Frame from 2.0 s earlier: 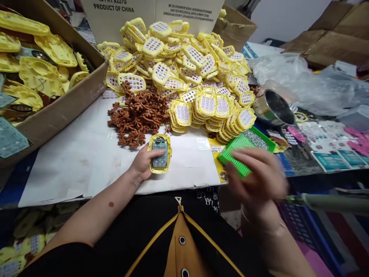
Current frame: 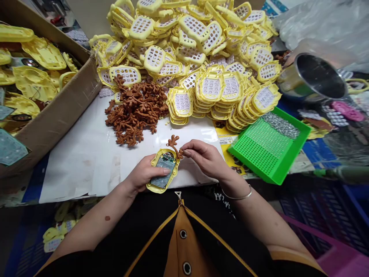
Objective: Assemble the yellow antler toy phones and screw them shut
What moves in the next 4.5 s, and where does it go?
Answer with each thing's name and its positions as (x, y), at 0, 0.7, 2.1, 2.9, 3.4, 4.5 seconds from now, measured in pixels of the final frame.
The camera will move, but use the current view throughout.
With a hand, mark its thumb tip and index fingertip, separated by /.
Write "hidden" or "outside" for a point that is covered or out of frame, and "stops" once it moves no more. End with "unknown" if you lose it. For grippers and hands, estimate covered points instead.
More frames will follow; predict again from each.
yellow toy phone body with circuit board: (163, 170) (160, 168) (165, 174) (154, 160) (154, 160) (155, 151)
brown plastic antlers: (176, 147) (173, 156) (176, 152) (156, 137) (158, 133) (156, 124)
yellow keypad front shell: (181, 103) (181, 103) (181, 103) (181, 103) (181, 103) (186, 151)
left hand: (172, 172)/(173, 162) (170, 169)/(172, 161) (176, 176)/(175, 170) (160, 159)/(164, 151) (159, 160)/(164, 150) (138, 131)/(162, 132)
right hand: (184, 151)/(180, 153) (184, 157)/(179, 157) (175, 152)/(174, 152) (191, 123)/(187, 127) (187, 168)/(182, 162) (202, 158)/(180, 150)

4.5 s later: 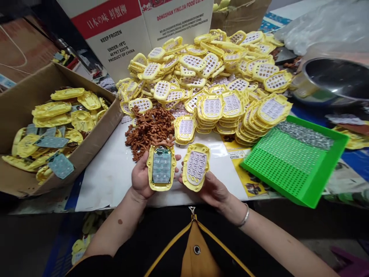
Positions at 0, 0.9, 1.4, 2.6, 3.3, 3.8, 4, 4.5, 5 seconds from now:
yellow toy phone body with circuit board: (161, 167) (180, 159) (182, 170) (187, 168) (194, 174) (191, 169) (188, 171) (190, 172) (191, 172)
brown plastic antlers: (162, 144) (184, 145) (186, 148) (189, 161) (206, 170) (210, 166) hidden hidden hidden
yellow keypad front shell: (195, 166) (183, 160) (185, 170) (185, 172) (193, 178) (191, 173) (189, 174) (192, 175) (194, 173)
left hand: (147, 150)/(168, 149) (188, 165)/(181, 145) (179, 159)/(181, 147) (189, 173)/(186, 163) (189, 178)/(198, 170) (184, 176)/(186, 167) (183, 176)/(189, 168) (181, 179)/(185, 168) (189, 180)/(190, 171)
right hand: (204, 173)/(185, 165) (178, 177)/(177, 162) (182, 185)/(177, 170) (191, 174)/(188, 167) (192, 173)/(196, 168) (197, 171)/(200, 162) (190, 173)/(188, 164) (196, 174)/(197, 168) (196, 175)/(199, 162)

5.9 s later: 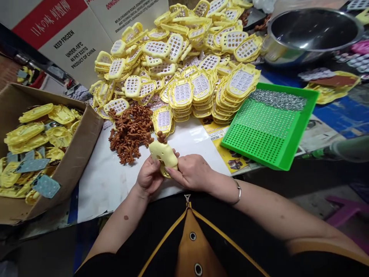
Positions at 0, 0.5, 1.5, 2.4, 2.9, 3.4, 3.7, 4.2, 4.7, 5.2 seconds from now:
yellow toy phone body with circuit board: (164, 156) (171, 159) (192, 148) (205, 142) (205, 144) (206, 146) (205, 147) (205, 149) (205, 150) (206, 145)
brown plastic antlers: (157, 138) (186, 147) (195, 126) (205, 122) (205, 124) (206, 126) (207, 126) (208, 128) (208, 129) (207, 124)
electric screwdriver: (346, 149) (346, 149) hidden outside outside (367, 117) (367, 121) (361, 116) outside outside
left hand: (163, 160)/(168, 149) (166, 170)/(169, 158) (197, 146)/(197, 138) (209, 137)/(208, 134) (208, 138)/(209, 134) (212, 138)/(211, 136) (212, 138)/(212, 136) (212, 141)/(213, 136) (212, 142)/(212, 137) (212, 138)/(211, 134)
right hand: (165, 169)/(177, 169) (174, 169)/(179, 141) unknown

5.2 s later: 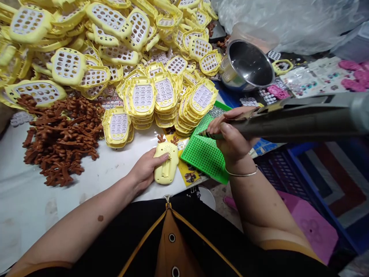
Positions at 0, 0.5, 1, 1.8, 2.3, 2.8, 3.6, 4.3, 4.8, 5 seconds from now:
yellow toy phone body with circuit board: (165, 162) (166, 163) (166, 164) (164, 169) (165, 168) (165, 156) (163, 155) (164, 155) (161, 157) (161, 157)
brown plastic antlers: (168, 139) (168, 140) (169, 141) (165, 144) (169, 144) (162, 134) (158, 134) (159, 133) (154, 136) (154, 136)
electric screwdriver: (291, 120) (278, 118) (290, 123) (253, 165) (275, 199) (291, 127) (309, 160) (293, 125) (287, 207) (278, 206)
left hand: (172, 156)/(171, 149) (171, 157)/(171, 150) (173, 160)/(172, 152) (174, 165)/(173, 158) (173, 163)/(173, 155) (167, 150)/(166, 141) (163, 147)/(162, 141) (165, 148)/(163, 142) (161, 149)/(160, 143) (161, 149)/(160, 143)
right hand: (221, 126)/(225, 118) (214, 124)/(217, 117) (223, 126)/(228, 118) (169, 168)/(176, 161) (186, 180)/(191, 168) (220, 130)/(223, 122) (239, 152)/(246, 142) (226, 127)/(229, 119) (220, 201)/(224, 191) (204, 197)/(208, 187)

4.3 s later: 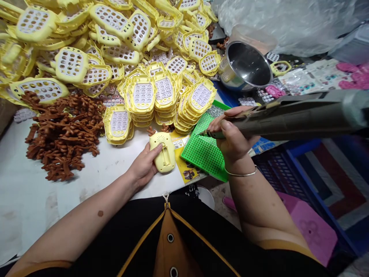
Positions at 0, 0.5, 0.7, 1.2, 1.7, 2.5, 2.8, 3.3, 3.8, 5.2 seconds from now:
yellow toy phone body with circuit board: (163, 152) (160, 154) (160, 154) (161, 154) (162, 158) (172, 179) (169, 178) (165, 176) (165, 177) (165, 174)
brown plastic antlers: (159, 130) (154, 133) (153, 133) (155, 133) (158, 135) (185, 170) (182, 167) (175, 165) (174, 165) (172, 160)
electric screwdriver: (285, 120) (275, 185) (269, 187) (265, 187) (274, 207) (289, 198) (288, 216) (293, 215) (298, 229) (291, 235)
left hand: (164, 144)/(162, 139) (160, 146)/(159, 141) (160, 146)/(159, 140) (161, 146)/(160, 139) (164, 150)/(160, 141) (175, 199)/(176, 190) (171, 195)/(175, 186) (168, 192)/(170, 187) (170, 191)/(174, 187) (172, 187)/(175, 184)
right hand: (223, 123)/(226, 115) (214, 190)/(217, 179) (199, 187)/(203, 177) (185, 180)/(191, 177) (207, 203)/(211, 192) (228, 232)/(227, 221) (228, 244)/(234, 231) (234, 236)/(237, 221) (246, 256)/(256, 247) (232, 255)/(240, 241)

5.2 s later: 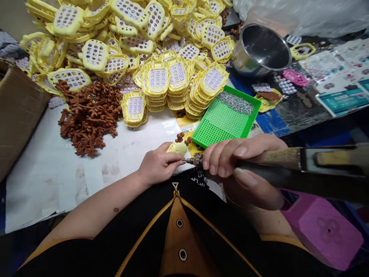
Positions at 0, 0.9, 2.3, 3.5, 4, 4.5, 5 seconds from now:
yellow toy phone body with circuit board: (176, 151) (173, 146) (150, 169) hidden hidden hidden hidden
brown plastic antlers: (183, 138) (165, 126) (131, 144) hidden hidden hidden hidden
electric screwdriver: (291, 165) (256, 181) (331, 204) hidden hidden hidden hidden
left hand: (183, 162)/(185, 161) (175, 145)/(175, 131) (140, 172)/(135, 147) outside outside unknown
right hand: (238, 179)/(245, 161) (194, 177)/(197, 167) (188, 205)/(194, 177) (110, 202)/(118, 191) (102, 190)/(112, 186) (55, 204)/(60, 193) (82, 176)/(84, 169)

